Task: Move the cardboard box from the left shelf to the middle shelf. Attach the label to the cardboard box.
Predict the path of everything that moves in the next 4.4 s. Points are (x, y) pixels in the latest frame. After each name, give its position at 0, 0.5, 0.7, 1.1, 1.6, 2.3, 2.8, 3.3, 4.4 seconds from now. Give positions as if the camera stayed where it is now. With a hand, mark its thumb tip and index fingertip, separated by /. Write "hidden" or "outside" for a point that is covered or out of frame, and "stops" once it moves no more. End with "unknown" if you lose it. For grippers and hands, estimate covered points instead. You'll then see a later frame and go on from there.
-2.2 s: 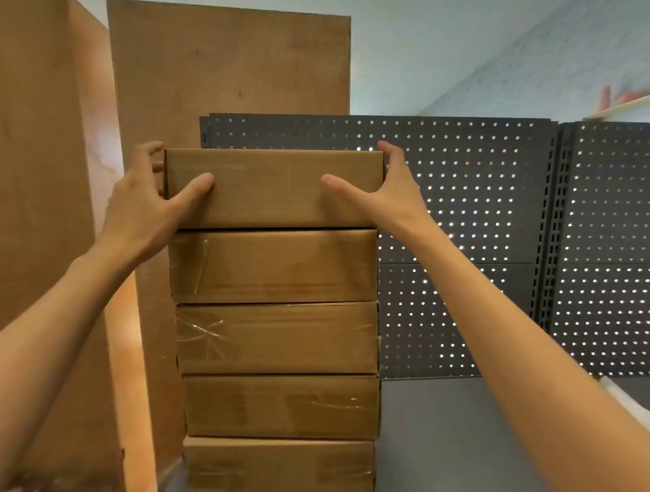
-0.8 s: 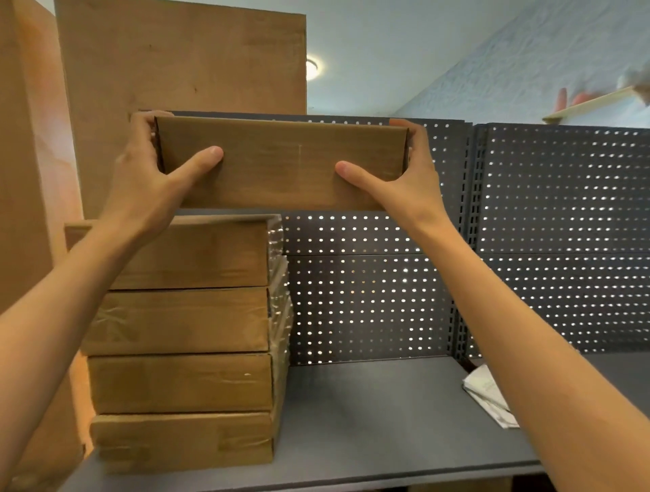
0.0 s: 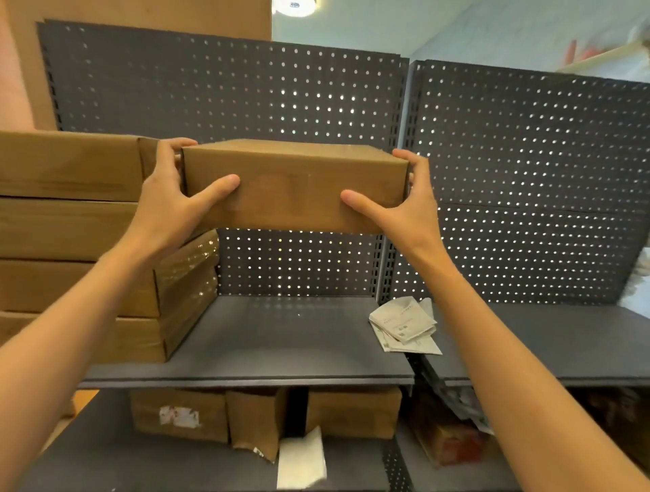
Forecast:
plain brown cardboard box: (295, 186) (301, 253) (297, 277) (296, 306) stops
folded strip of labels on backing paper: (405, 327) (405, 327) (405, 327) (405, 327) (405, 327) (405, 327) (405, 327) (405, 327) (420, 329)
left hand: (236, 177)/(199, 140) (261, 265)/(224, 228) (254, 291)/(224, 254) (254, 323)/(229, 290) (264, 331)/(239, 298) (259, 323)/(240, 298) (281, 277)/(278, 274) (364, 275)/(361, 272) (419, 310)/(416, 302)
right hand: (347, 193)/(392, 148) (343, 274)/(379, 233) (335, 297)/(370, 257) (327, 329)/(361, 292) (329, 340)/(362, 302) (330, 335)/(366, 294) (370, 330)/(380, 296) (423, 318)/(424, 291) (421, 309)/(424, 317)

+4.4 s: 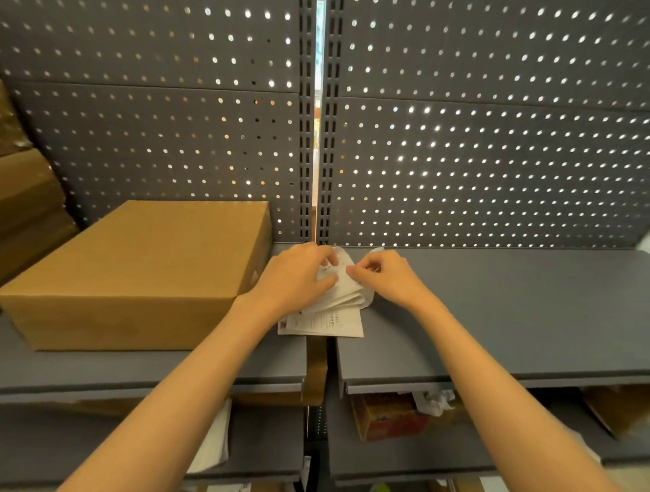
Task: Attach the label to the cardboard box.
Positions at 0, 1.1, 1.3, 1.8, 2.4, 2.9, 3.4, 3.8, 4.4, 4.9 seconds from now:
white printed shipping label: (340, 278) (315, 232) (314, 231) (309, 236) (306, 241) (302, 240) (307, 225) (296, 219) (299, 231) (295, 225)
folded strip of labels on backing paper: (330, 304) (324, 291) stops
left hand: (339, 271)/(340, 258) (335, 221)/(333, 215) (334, 219)/(333, 217) (329, 221)/(330, 217) (324, 218)/(322, 216) (314, 201)/(310, 208) (312, 246)/(319, 218) (303, 225)/(311, 196) (309, 240)/(318, 213) (316, 243)/(316, 238)
right hand: (348, 268)/(352, 278) (334, 216)/(325, 217) (335, 216)/(323, 219) (330, 215)/(318, 223) (325, 219)/(312, 224) (311, 255)/(310, 215) (324, 218)/(322, 207) (309, 260)/(310, 197) (311, 252)/(310, 219) (308, 254)/(313, 245)

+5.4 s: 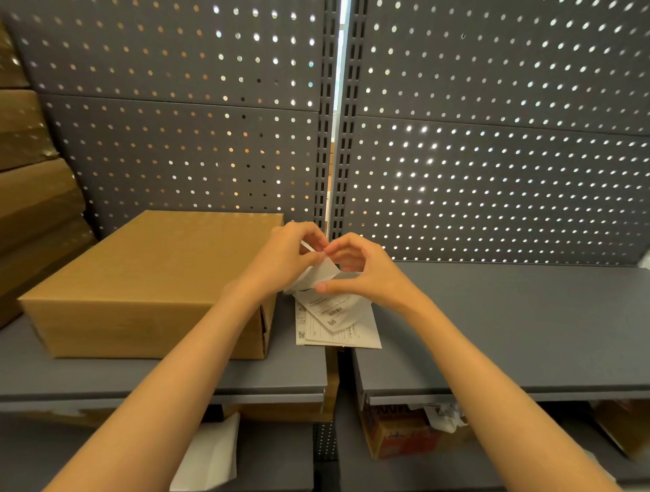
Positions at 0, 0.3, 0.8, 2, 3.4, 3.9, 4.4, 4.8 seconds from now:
white printed shipping label: (318, 266) (318, 268) (315, 266) (316, 266) (324, 254) (324, 248) (319, 232) (318, 232)
left hand: (325, 252)/(330, 248) (325, 252)/(329, 247) (327, 256)/(332, 252) (330, 257)/(334, 250) (322, 251)/(328, 251) (322, 253)/(330, 252) (305, 237)/(311, 236) (281, 211)/(288, 209)
right hand: (315, 290)/(324, 255) (325, 294)/(322, 259) (321, 275)/(324, 263) (325, 271)/(330, 260) (324, 268)/(319, 271) (332, 264)/(325, 271) (334, 265)/(334, 261) (346, 269)/(344, 270)

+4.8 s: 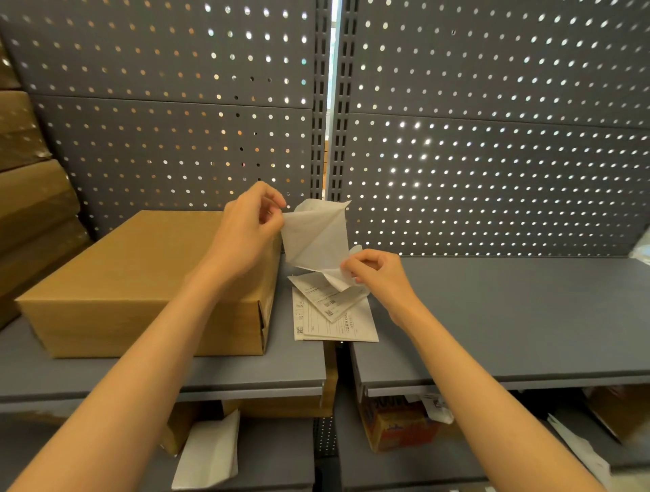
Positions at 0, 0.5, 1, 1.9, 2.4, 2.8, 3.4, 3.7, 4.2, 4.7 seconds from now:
white printed shipping label: (314, 228) (268, 205) (165, 121) (231, 163) (159, 188) (170, 205) (156, 223) (168, 219) (176, 217) (171, 202)
folded strip of labels on backing paper: (333, 293) (328, 281) (324, 284) (301, 291) stops
left hand: (277, 208)/(284, 206) (218, 178)/(224, 171) (140, 149)/(133, 137) (207, 199)/(212, 180) (117, 199)/(123, 170) (127, 203)/(123, 188) (121, 205)/(133, 200) (146, 216)/(136, 187) (161, 239)/(155, 194) (137, 195)/(117, 146)
right hand: (343, 265)/(340, 266) (344, 269)/(341, 273) (338, 272)/(334, 264) (242, 177)/(265, 173) (190, 208)/(194, 194) (200, 224)/(198, 209) (184, 236)/(164, 198) (190, 233)/(172, 195) (182, 216)/(179, 195) (205, 218)/(177, 178)

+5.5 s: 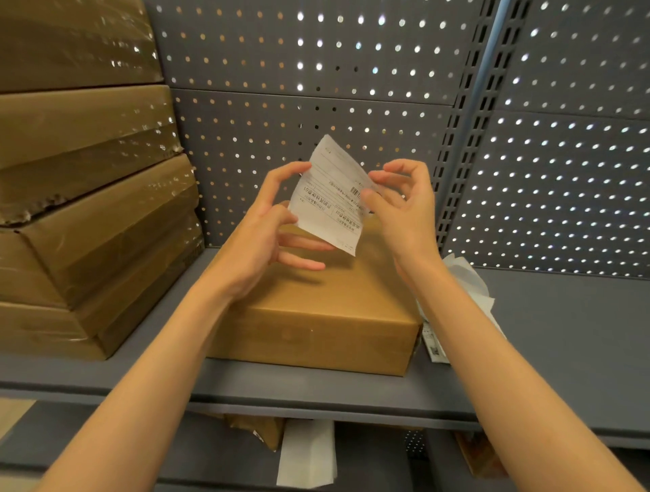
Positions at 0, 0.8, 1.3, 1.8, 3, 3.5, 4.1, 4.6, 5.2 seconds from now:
white printed shipping label: (331, 196) (316, 198) (311, 222) (324, 203) (327, 223) (325, 231) (321, 239) (318, 243) (319, 251)
left hand: (294, 214)/(318, 163) (305, 189)/(301, 160) (299, 177)/(301, 193) (291, 188)/(273, 168) (294, 256)/(306, 192) (292, 258)/(306, 201) (287, 264)/(305, 212) (287, 267)/(302, 229) (286, 263)/(299, 240)
right hand: (365, 190)/(383, 171) (355, 205)/(342, 167) (349, 218)/(301, 185) (344, 217)/(331, 161) (355, 251)/(352, 193) (357, 261)/(350, 202) (348, 269)/(343, 213) (353, 266)/(340, 231) (349, 266)/(343, 254)

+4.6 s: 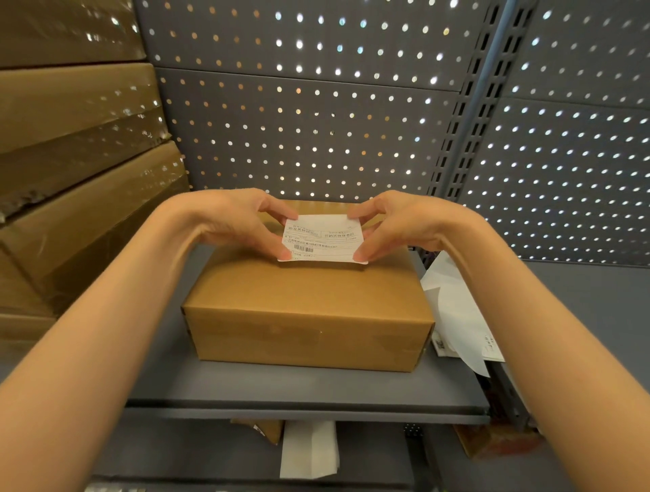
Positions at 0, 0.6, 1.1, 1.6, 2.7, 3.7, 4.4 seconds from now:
white printed shipping label: (323, 238) (323, 246) (324, 245) (324, 246) (319, 255) (323, 244) (324, 250)
left hand: (292, 265)/(304, 223) (290, 259)/(300, 234) (293, 262)/(300, 245) (307, 249)/(302, 231) (318, 243)/(314, 256) (322, 273)/(326, 241) (322, 293)/(328, 250)
right hand: (360, 262)/(344, 225) (355, 262)/(347, 248) (356, 254)/(348, 242) (357, 232)/(353, 235) (320, 231)/(306, 233) (327, 261)/(319, 254) (319, 282)/(314, 254)

